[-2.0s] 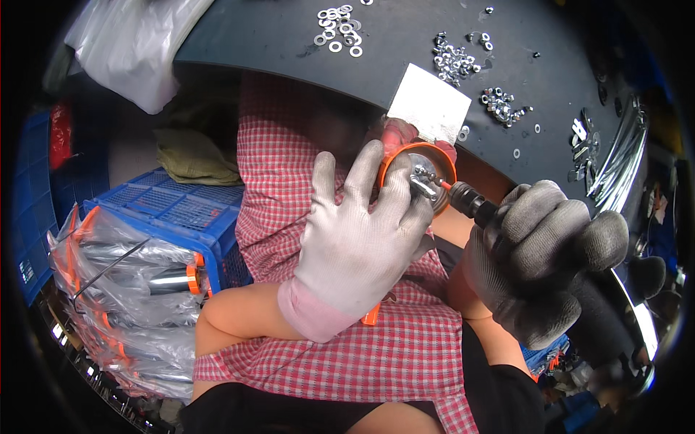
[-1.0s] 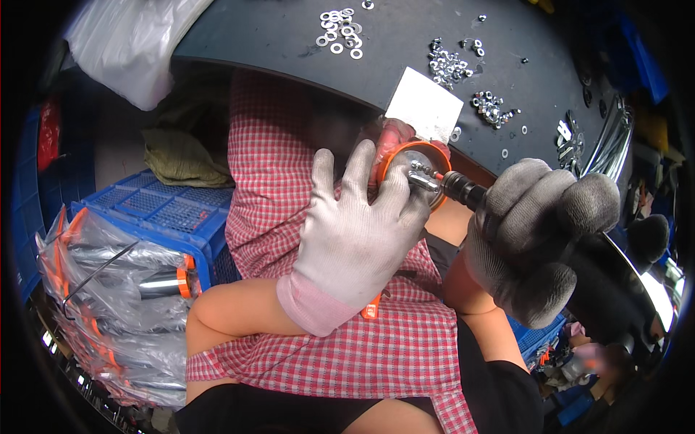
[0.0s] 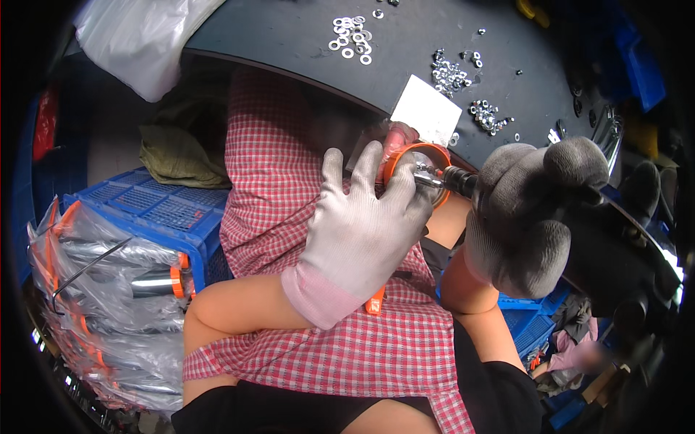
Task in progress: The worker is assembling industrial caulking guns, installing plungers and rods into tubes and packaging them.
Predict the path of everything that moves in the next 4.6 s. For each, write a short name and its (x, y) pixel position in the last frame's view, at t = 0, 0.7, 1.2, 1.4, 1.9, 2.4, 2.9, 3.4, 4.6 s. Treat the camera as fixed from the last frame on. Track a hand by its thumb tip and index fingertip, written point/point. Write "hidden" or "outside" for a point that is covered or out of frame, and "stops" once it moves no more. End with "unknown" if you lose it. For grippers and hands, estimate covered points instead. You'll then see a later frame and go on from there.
black pneumatic screwdriver: (576, 233) (617, 288) (587, 247) (588, 246) (613, 255) (612, 276) (591, 274) (579, 263) (531, 117)
orange caulking gun frame with rod: (410, 199) (410, 204) (410, 204) (410, 204) (410, 204) (410, 204) (406, 195) (404, 190) (378, 182)
small metal nut: hidden hidden hidden (456, 25) (462, 131) (464, 157) (441, 194) hidden hidden
left hand: (408, 226)/(414, 196) (429, 185)/(436, 151) (420, 42)/(431, 33) (423, 37)/(433, 27) (456, 137)/(466, 99) (450, 156)/(451, 94) (425, 207)/(438, 115) (423, 197)/(437, 101) (335, 65)/(330, 55)
right hand: (545, 279)/(558, 151) (617, 330)/(654, 265) (592, 239)/(599, 189) (590, 239)/(598, 190) (640, 299)/(664, 228) (633, 316)/(654, 248) (605, 294)/(624, 225) (524, 238)/(610, 160) (520, 124)/(543, 106)

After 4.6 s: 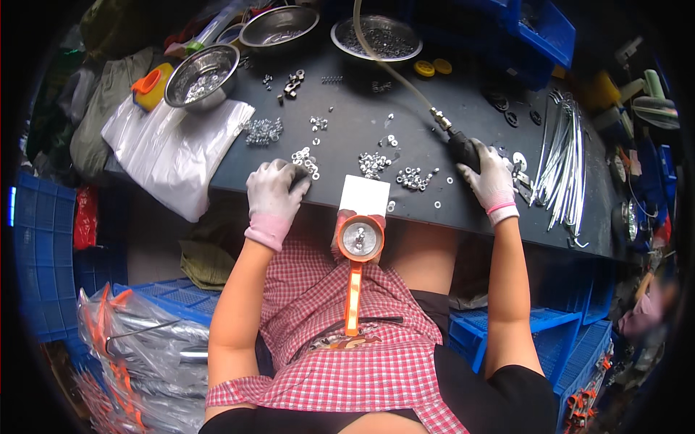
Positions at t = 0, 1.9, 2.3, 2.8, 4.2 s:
yellow plunger disc: (424, 68) (370, 233) (363, 234) (366, 230) (369, 227)
small metal lock nut: hidden hidden (433, 184) (426, 176) (371, 226)
left hand: (306, 182)/(301, 176) (375, 270)/(355, 210) (378, 254)/(366, 214) (381, 254)/(368, 209) (389, 249)/(330, 185)
right hand: (462, 166)/(475, 140) (392, 213)/(393, 180) (435, 192)/(438, 184) (421, 187)/(423, 181) (396, 230)/(393, 189)

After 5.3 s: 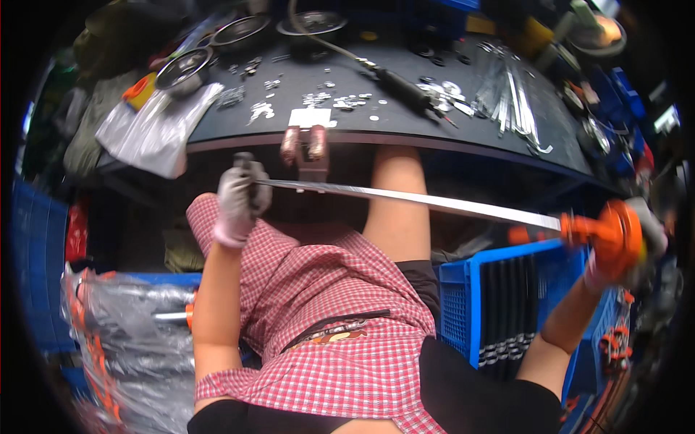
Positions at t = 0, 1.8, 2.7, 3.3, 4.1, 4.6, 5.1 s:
orange caulking gun frame with rod: (597, 237) (291, 166) (355, 232) (298, 224) (379, 226) (377, 220) (393, 215)
yellow plunger disc: hidden (479, 47) (548, 185) (534, 197) hidden hidden hidden
black metal barrel tube: hidden (507, 382) (584, 228) (562, 205) (516, 198) (506, 182) (507, 186)
left hand: (246, 159)/(254, 189) (257, 179)/(271, 162) (315, 218)/(306, 239) (247, 214)/(251, 229) (330, 206)/(323, 236) (408, 231)/(405, 150) (419, 225)/(420, 159)
right hand: (589, 224)/(609, 210) (500, 364)/(514, 360) (617, 257)/(610, 246) (602, 208)/(588, 197) (577, 199)/(558, 163) (423, 201)/(414, 172) (411, 208)/(415, 179)

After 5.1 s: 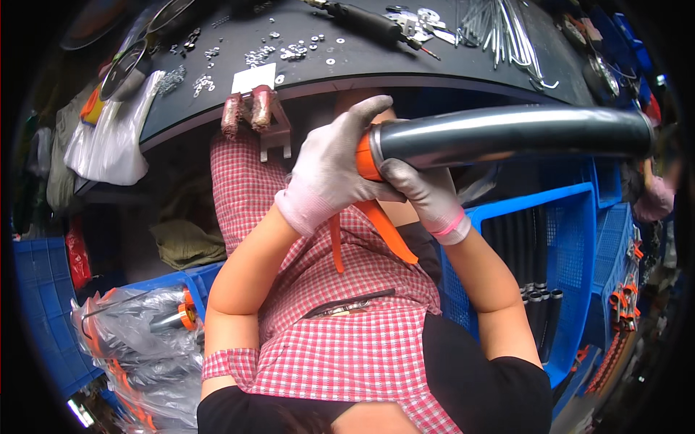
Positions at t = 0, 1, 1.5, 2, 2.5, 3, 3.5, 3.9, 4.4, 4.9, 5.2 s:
orange caulking gun frame with rod: (356, 184) (153, 287) (204, 231) (211, 232) (203, 230) (197, 232) (204, 233) (204, 234) (214, 232) (229, 221) (221, 225)
black metal barrel tube: (510, 131) (81, 162) (357, 149) (384, 159) (368, 147) (374, 173) (383, 190) (362, 173) (365, 190) (356, 170) (345, 173)
orange end cap: hidden hidden (520, 104) (540, 142) (515, 130) (518, 165) (526, 193) (497, 152) (478, 179) (509, 169) (518, 166)
left hand: (394, 190)/(381, 104) (136, 238)/(117, 225) (217, 215)/(205, 173) (230, 214)/(220, 172) (220, 215)/(211, 176) (216, 228)/(219, 186) (224, 231)/(234, 190) (229, 233)/(228, 193) (238, 236)/(237, 197) (249, 223)/(242, 171) (245, 219)/(233, 174)
right hand: (377, 173)/(383, 130) (432, 154)/(436, 154) (545, 95)/(506, 86) (552, 165)/(519, 112) (518, 164)/(495, 97) (511, 184)/(519, 153) (516, 196)/(505, 146) (493, 191)/(495, 110) (472, 205)/(470, 147) (537, 151)/(502, 137) (514, 181)/(512, 130)

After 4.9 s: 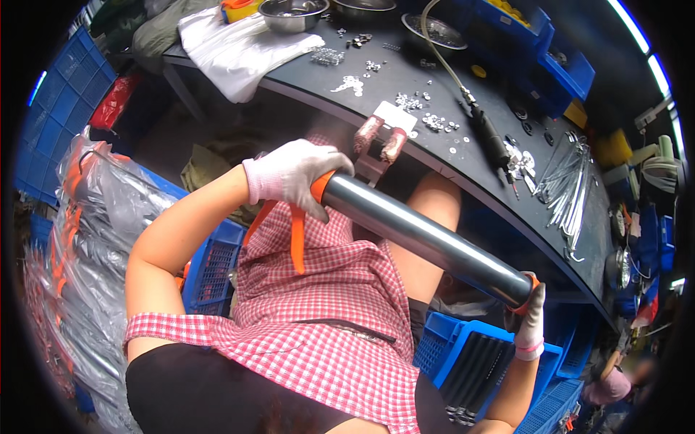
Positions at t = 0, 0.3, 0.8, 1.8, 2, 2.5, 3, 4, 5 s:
orange caulking gun frame with rod: (304, 201) (294, 198) (321, 219) (349, 168) (347, 151) (351, 85) (290, 39) (270, 21) (220, 27)
black metal barrel tube: (429, 238) (423, 234) (377, 288) (402, 258) (397, 242) (403, 201) (336, 143) (330, 101) (264, 58)
orange end cap: (527, 294) (536, 293) hidden hidden hidden (421, 320) (362, 267) (385, 212) hidden
left hand: (318, 215)/(344, 174) (317, 209)/(336, 170) (324, 198)/(334, 171) (236, 81)/(230, 72) (243, 88)/(238, 81) (243, 72)/(241, 66) (251, 68)/(243, 54) (244, 57)/(246, 31) (215, 27)/(240, 13)
right hand: (547, 293)/(526, 275) (524, 305)/(538, 273) (397, 350)/(387, 306) (413, 321)/(411, 273) (406, 306)/(404, 260) (402, 266)/(401, 222) (330, 186)/(348, 144) (330, 130)/(348, 98) (291, 94)/(298, 54)

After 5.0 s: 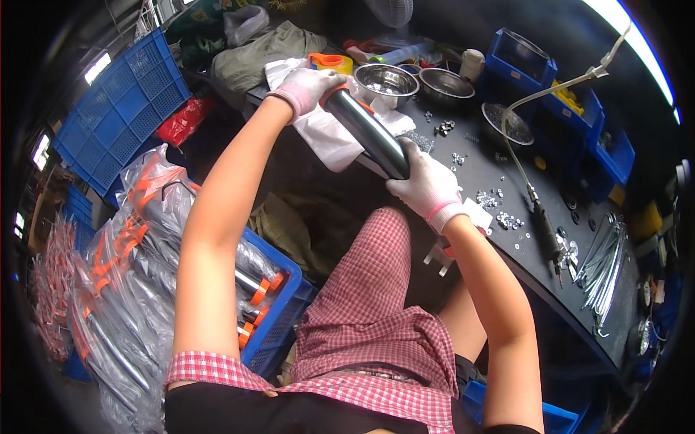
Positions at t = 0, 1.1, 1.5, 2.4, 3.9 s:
orange caulking gun frame with rod: (331, 92) (320, 133) (323, 142) (85, 211) hidden
black metal barrel tube: (375, 139) (347, 289) (347, 268) (182, 295) hidden
clear plastic bag: (331, 119) (378, 121) (373, 187) (160, 268) hidden
left hand: (322, 88)/(347, 80) (271, 203)/(343, 175) (361, 315)/(370, 287) (223, 313)/(198, 293) (321, 217)/(323, 217)
right hand: (398, 182)/(405, 142) (453, 132)/(440, 143) (398, 327)/(400, 329) (289, 363)/(257, 314) (356, 274)/(351, 268)

